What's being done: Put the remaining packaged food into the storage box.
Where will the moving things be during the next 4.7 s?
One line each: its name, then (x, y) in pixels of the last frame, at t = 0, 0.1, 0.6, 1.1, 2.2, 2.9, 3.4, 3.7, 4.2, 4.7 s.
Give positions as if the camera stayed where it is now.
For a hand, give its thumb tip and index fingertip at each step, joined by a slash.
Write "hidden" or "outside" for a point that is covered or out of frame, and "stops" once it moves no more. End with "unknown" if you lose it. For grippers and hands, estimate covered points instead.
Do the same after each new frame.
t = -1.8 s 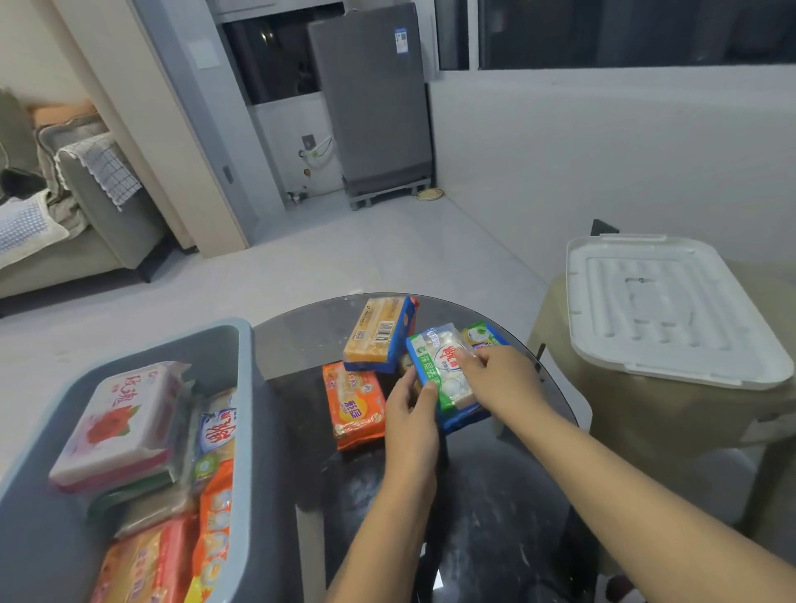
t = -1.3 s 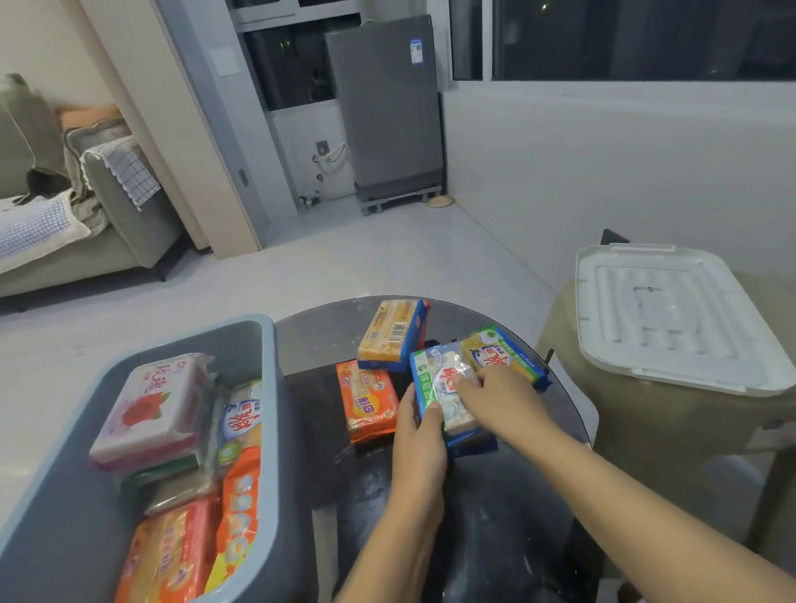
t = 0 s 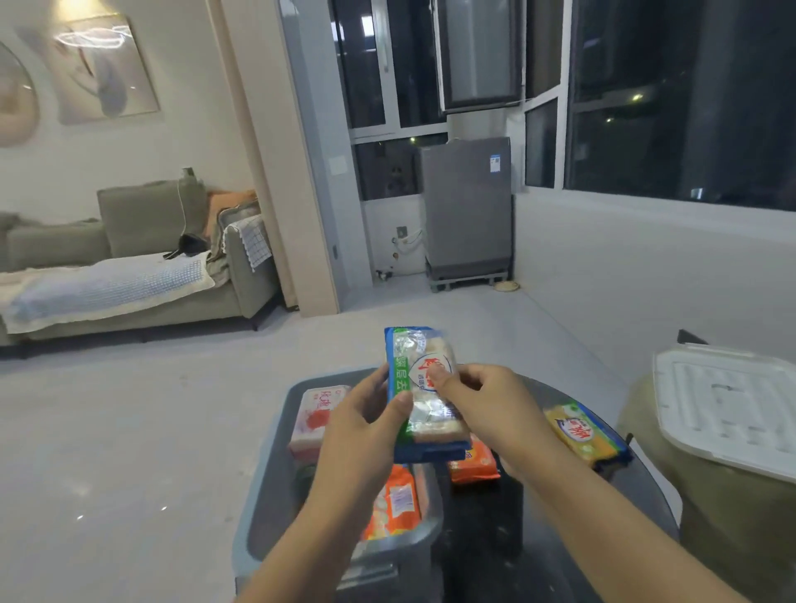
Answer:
white, green and blue packet: (424, 385) (398, 379) (371, 396) (381, 410) (374, 407) stops
yellow packet with blue edges: (430, 449) (402, 438) (373, 442) (381, 451) hidden hidden hidden (382, 452) stops
yellow and blue packet with barcode: (490, 388) (490, 388) (490, 388) (490, 388) (496, 392) (493, 406) (532, 408) (573, 415) (574, 415) (569, 401)
yellow, green and blue packet: (583, 434) (583, 434) (583, 434) (583, 434) (583, 434) (583, 434) (583, 434) (583, 434) (596, 459) (581, 454)
left hand: (409, 393)/(416, 363) (383, 389)/(386, 358) (358, 407)/(365, 398) (367, 411)/(357, 376) (491, 394)/(475, 383) (494, 409)/(483, 415) (535, 416)/(519, 418) (568, 437)/(570, 429) (582, 428)/(583, 423) (559, 402)/(570, 402)
right hand: (428, 362)/(424, 373) (401, 362)/(399, 373) (364, 391)/(384, 380) (376, 397)/(388, 378) (527, 395)/(516, 389) (512, 404)/(505, 407) (557, 413)/(546, 409) (605, 424)/(584, 417) (597, 413)/(589, 430) (580, 400)/(579, 417)

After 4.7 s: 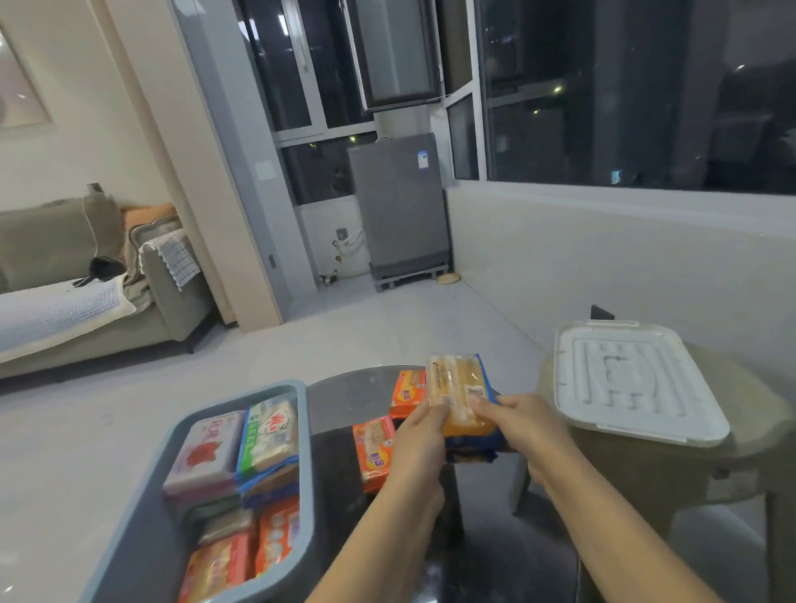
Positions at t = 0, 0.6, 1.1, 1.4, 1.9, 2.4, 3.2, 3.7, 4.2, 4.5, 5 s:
yellow and blue packet with barcode: (460, 397) (285, 405) (199, 509) (215, 524) (220, 535) (213, 537) (213, 537) (187, 555) stops
yellow, green and blue packet: (470, 449) (266, 490) outside hidden hidden hidden hidden hidden hidden hidden hidden
left hand: (446, 400)/(460, 398) (252, 412)/(271, 401) (157, 515)/(157, 530) (178, 529)/(167, 542) (150, 528)/(157, 498) (168, 526)/(148, 486) (202, 486)/(205, 452) (388, 443)/(389, 411) (395, 431)/(352, 437) (398, 434)/(357, 445) (398, 432)/(359, 437)
right hand: (467, 395)/(467, 412) (277, 409)/(279, 408) (166, 518)/(191, 513) (183, 531)/(216, 527) (205, 542)/(228, 544) (191, 545)/(213, 550) (241, 447)/(242, 438) (418, 416)/(404, 420) (417, 392)/(424, 396) (391, 391)/(429, 392) (391, 413)/(416, 400)

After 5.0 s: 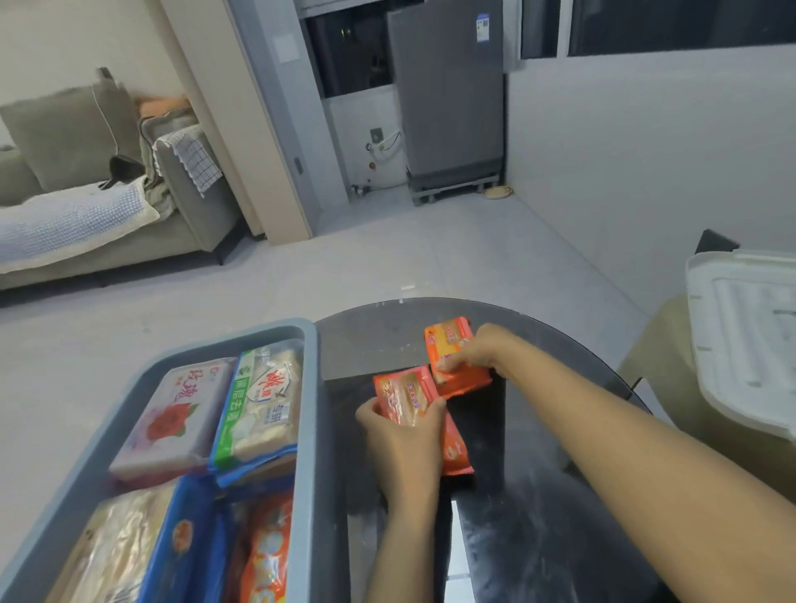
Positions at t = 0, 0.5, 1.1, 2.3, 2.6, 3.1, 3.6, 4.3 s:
orange packet: (422, 419) (470, 478) (156, 588) outside outside outside hidden hidden
orange and yellow packet: (456, 356) (551, 393) (306, 510) (232, 566) (211, 595) outside outside outside
left hand: (445, 398)/(391, 399) (456, 414)/(390, 384) (188, 494)/(142, 416) (245, 519)/(263, 505) (242, 483)/(238, 551) (199, 503)/(209, 438) (226, 516)/(222, 506) (262, 505)/(250, 442)
right hand: (435, 367)/(466, 348) (538, 392)/(542, 400) (345, 462)/(343, 438) (307, 474)/(328, 447) (294, 483)/(319, 449) (178, 562)/(194, 533) (231, 527)/(265, 477) (251, 544)/(296, 452)

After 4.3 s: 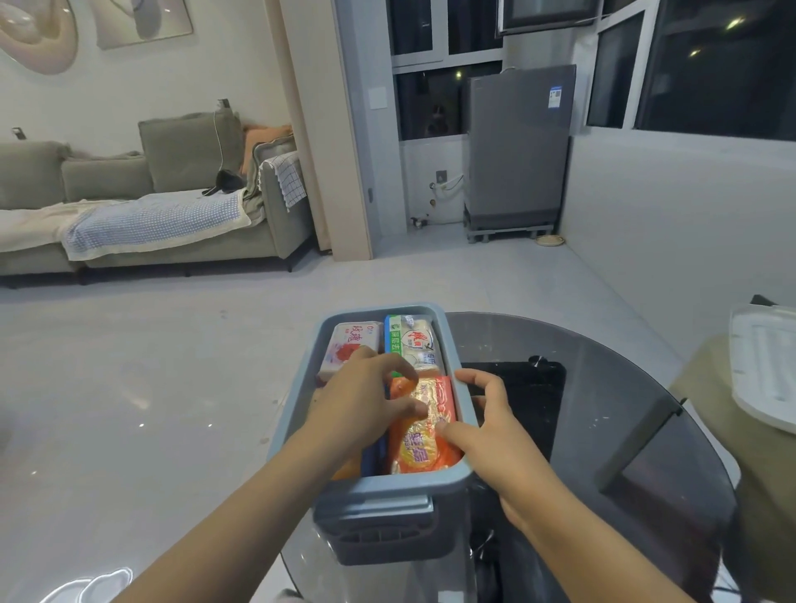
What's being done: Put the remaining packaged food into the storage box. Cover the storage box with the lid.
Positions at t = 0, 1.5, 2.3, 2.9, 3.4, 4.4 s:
orange and yellow packet: (423, 424) (525, 324) stops
blue-grey storage box: (379, 433) (470, 414) (471, 392) (485, 370) (485, 371) (481, 386)
white box lid with handle: (766, 367) (766, 367) (766, 367) (766, 367) (766, 367) outside
left hand: (429, 398)/(416, 365) (451, 372)/(386, 338) (412, 352)/(409, 361) (462, 354)/(457, 365) (490, 355)/(479, 362) (761, 394)/(757, 404)
right hand: (428, 415)/(458, 367) (554, 385)/(595, 353) (556, 366)/(573, 352) (583, 325)/(563, 318) (598, 318)/(575, 329) outside/(794, 426)

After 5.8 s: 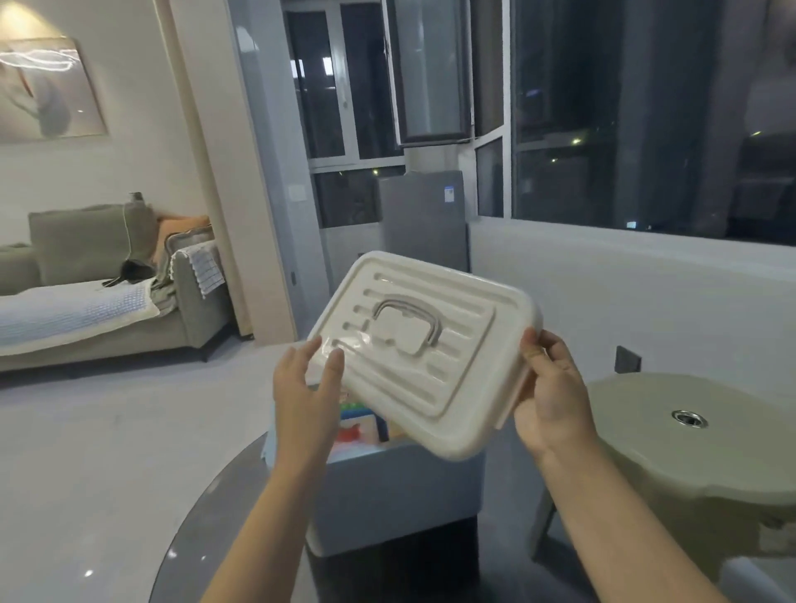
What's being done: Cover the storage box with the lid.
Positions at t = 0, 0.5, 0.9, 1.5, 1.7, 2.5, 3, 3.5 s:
white box lid with handle: (420, 348) (377, 390) (368, 386) (376, 410) (377, 410) (355, 409) stops
left hand: (334, 347)/(321, 332) (275, 385)/(280, 387) (268, 399)/(271, 409) (282, 439)/(288, 446) (281, 440)/(282, 435) (269, 425)/(259, 428) stops
right hand: (524, 329)/(522, 332) (497, 336)/(476, 343) (478, 376)/(474, 352) (481, 386)/(471, 372) (480, 388)/(470, 374) (453, 389)/(464, 373) (448, 393)/(448, 388) (449, 391)/(444, 389)

